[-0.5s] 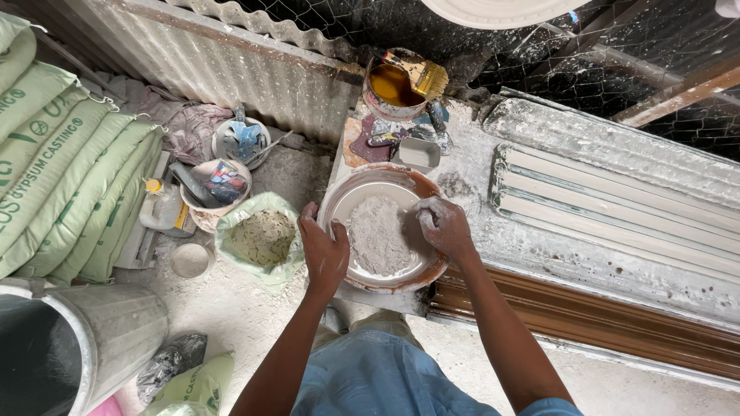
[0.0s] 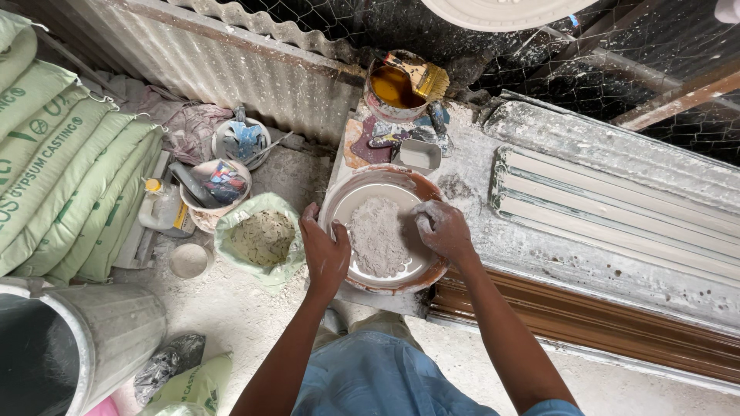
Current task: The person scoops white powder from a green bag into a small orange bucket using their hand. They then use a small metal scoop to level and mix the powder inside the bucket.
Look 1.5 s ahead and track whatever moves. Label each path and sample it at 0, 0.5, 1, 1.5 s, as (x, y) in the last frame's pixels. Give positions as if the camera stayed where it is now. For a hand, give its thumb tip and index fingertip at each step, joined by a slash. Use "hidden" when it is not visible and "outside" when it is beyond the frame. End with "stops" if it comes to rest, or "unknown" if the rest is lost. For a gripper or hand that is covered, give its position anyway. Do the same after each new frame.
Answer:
right hand: (421, 219)/(417, 212) (394, 201)/(385, 190) (381, 201)/(377, 207) (381, 207)/(384, 207)

